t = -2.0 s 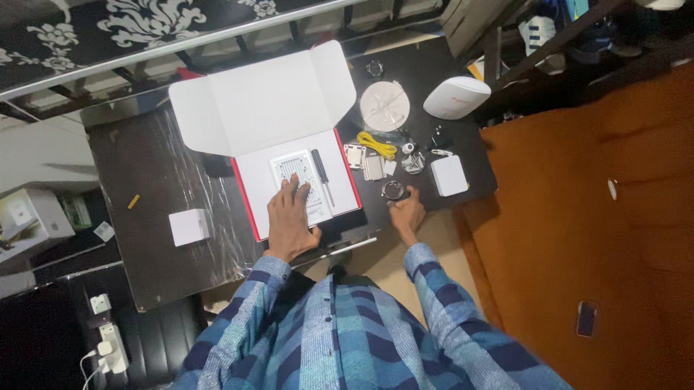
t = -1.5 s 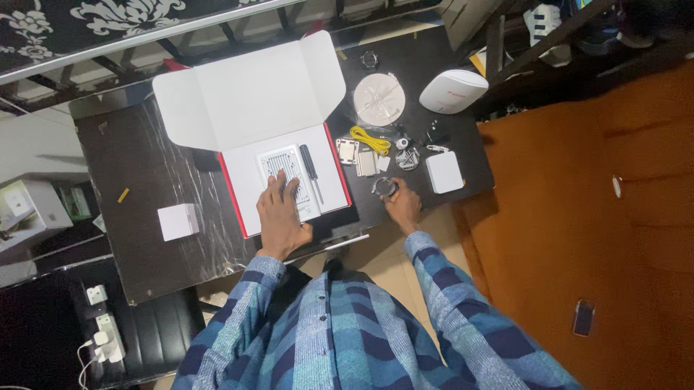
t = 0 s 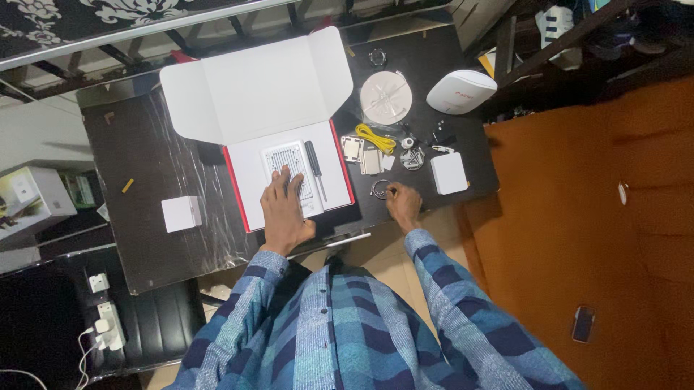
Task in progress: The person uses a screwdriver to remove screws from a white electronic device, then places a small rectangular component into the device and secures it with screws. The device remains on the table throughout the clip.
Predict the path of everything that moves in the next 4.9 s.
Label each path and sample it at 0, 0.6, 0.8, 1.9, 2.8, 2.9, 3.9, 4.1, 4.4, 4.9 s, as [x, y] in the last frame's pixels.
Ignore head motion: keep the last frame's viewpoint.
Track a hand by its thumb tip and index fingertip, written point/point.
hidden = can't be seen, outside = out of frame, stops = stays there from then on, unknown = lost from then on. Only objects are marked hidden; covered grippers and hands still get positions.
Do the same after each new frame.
left hand: [306, 222]/[297, 176] [304, 221]/[297, 177] [303, 221]/[296, 176] [283, 209]/[289, 217] [278, 210]/[283, 207] [277, 211]/[279, 203] [271, 215]/[275, 209] [267, 214]/[272, 208] [275, 209]/[278, 203] [280, 204]/[283, 200]
right hand: [387, 191]/[389, 187] [383, 192]/[386, 192] [384, 187]/[384, 186] [282, 214]/[284, 213] [284, 206]/[288, 205] [280, 204]/[284, 202] [270, 201]/[279, 206] [274, 200]/[281, 205] [276, 207]/[285, 198] [282, 201]/[288, 199]

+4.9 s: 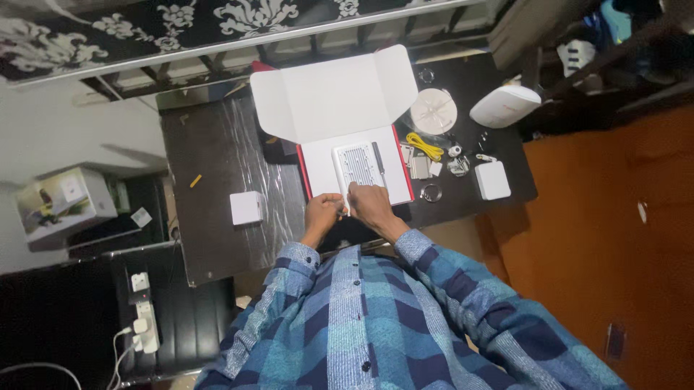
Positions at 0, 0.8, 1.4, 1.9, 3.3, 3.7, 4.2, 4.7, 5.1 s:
black-handled screwdriver: [381, 167] [381, 167] [381, 167] [383, 166] [372, 173] [381, 175] [391, 176] [378, 179] [375, 179]
left hand: [341, 202]/[341, 199] [347, 196]/[344, 201] [351, 196]/[342, 201] [351, 196]/[342, 202] [352, 201]/[352, 201] [355, 198]/[353, 197] [350, 196]/[347, 198] stops
right hand: [350, 197]/[355, 195] [371, 187]/[368, 182] [385, 171]/[391, 166] [385, 169]/[390, 164] [367, 178]/[369, 188] [373, 180]/[371, 183] [385, 181]/[382, 178] [370, 184]/[369, 180] [366, 182]/[367, 178]

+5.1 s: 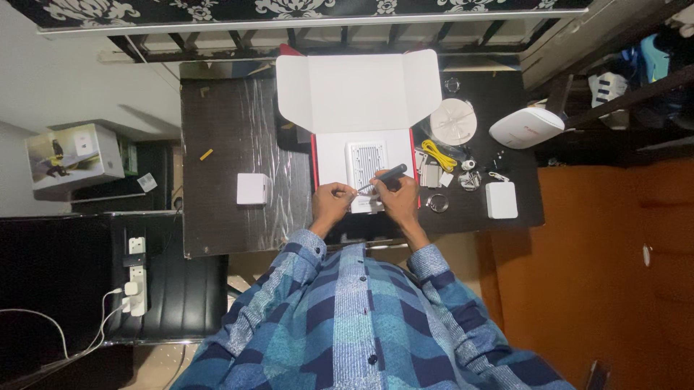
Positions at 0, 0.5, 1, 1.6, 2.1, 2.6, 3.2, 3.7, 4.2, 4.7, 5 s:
black-handled screwdriver: [384, 179] [380, 178] [371, 185] [371, 183] [369, 182] [370, 185] [370, 190] [367, 189] [365, 191] [365, 185] [370, 184]
left hand: [354, 192]/[352, 193] [353, 193]/[353, 194] [346, 193]/[348, 187] [357, 191]/[360, 184] [359, 191]/[364, 183] [355, 199]/[353, 172] [359, 218]/[347, 171] [352, 220]/[347, 176] [352, 221]/[346, 177] [352, 213]/[346, 176] [352, 213]/[344, 178]
right hand: [374, 181]/[376, 177] [373, 185]/[374, 176] [372, 188]/[365, 179] [346, 189]/[373, 188] [380, 196]/[364, 174] [367, 165]/[378, 176] [369, 187]/[371, 164] [367, 194]/[368, 151] [359, 181]/[371, 170] [366, 188]/[365, 156] [361, 175]/[369, 164]

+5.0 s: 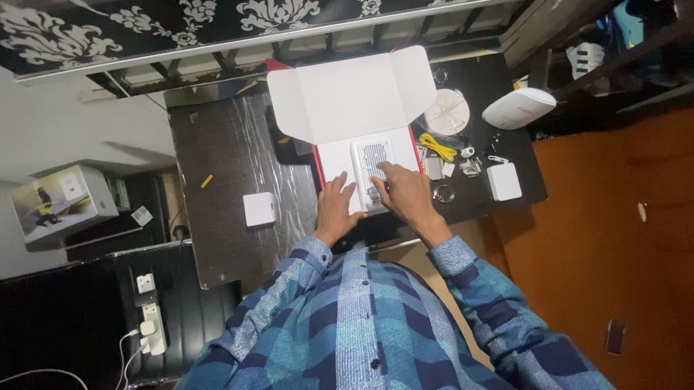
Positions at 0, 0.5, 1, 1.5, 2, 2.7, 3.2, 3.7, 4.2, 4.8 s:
right hand: [374, 179]/[380, 167] [384, 193]/[376, 156] [367, 177]/[377, 164] [375, 184]/[372, 164] [378, 193]/[377, 150] [371, 179]/[379, 163] [373, 181]/[379, 159] [377, 189]/[378, 149] [379, 189]/[381, 146] [379, 184]/[386, 149]

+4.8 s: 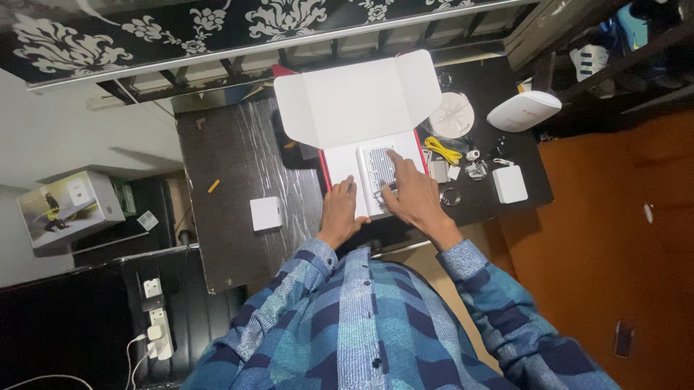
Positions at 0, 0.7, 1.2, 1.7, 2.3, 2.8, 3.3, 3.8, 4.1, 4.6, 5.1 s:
left hand: [369, 223]/[353, 182] [368, 223]/[353, 182] [368, 223]/[353, 182] [369, 223]/[353, 183] [369, 224]/[353, 184] [369, 223]/[352, 183] [368, 224]/[352, 183] [369, 223]/[353, 183] [368, 220]/[355, 188] [383, 208]/[358, 205] [392, 200]/[363, 206]
right hand: [387, 188]/[393, 153] [382, 194]/[387, 154] [380, 185]/[385, 163] [384, 195]/[378, 159] [389, 197]/[380, 154] [378, 181]/[385, 164] [382, 192]/[380, 160] [375, 182]/[382, 167] [390, 201]/[379, 164] [383, 184]/[393, 189] [393, 191]/[392, 180]

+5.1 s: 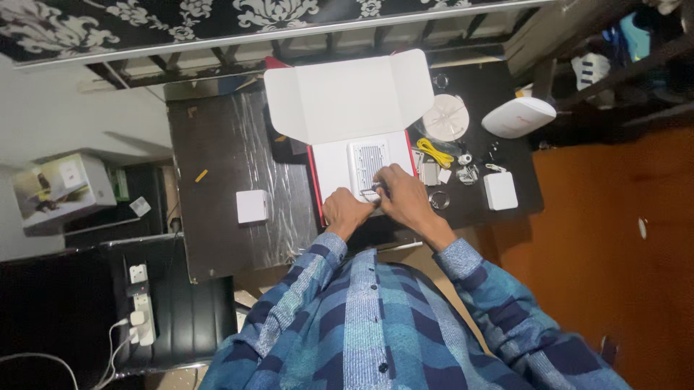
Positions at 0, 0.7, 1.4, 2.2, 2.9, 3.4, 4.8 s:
black-handled screwdriver: [377, 186] [388, 188] [396, 188] stops
left hand: [379, 199]/[351, 204] [391, 196]/[349, 198] [373, 200]/[359, 188] [365, 193]/[355, 177] stops
right hand: [378, 190]/[378, 179] [404, 186]/[393, 187] [410, 186]/[402, 186] [406, 188]/[406, 181] [404, 192]/[402, 186] [402, 193]/[400, 187] [407, 183]/[403, 183]

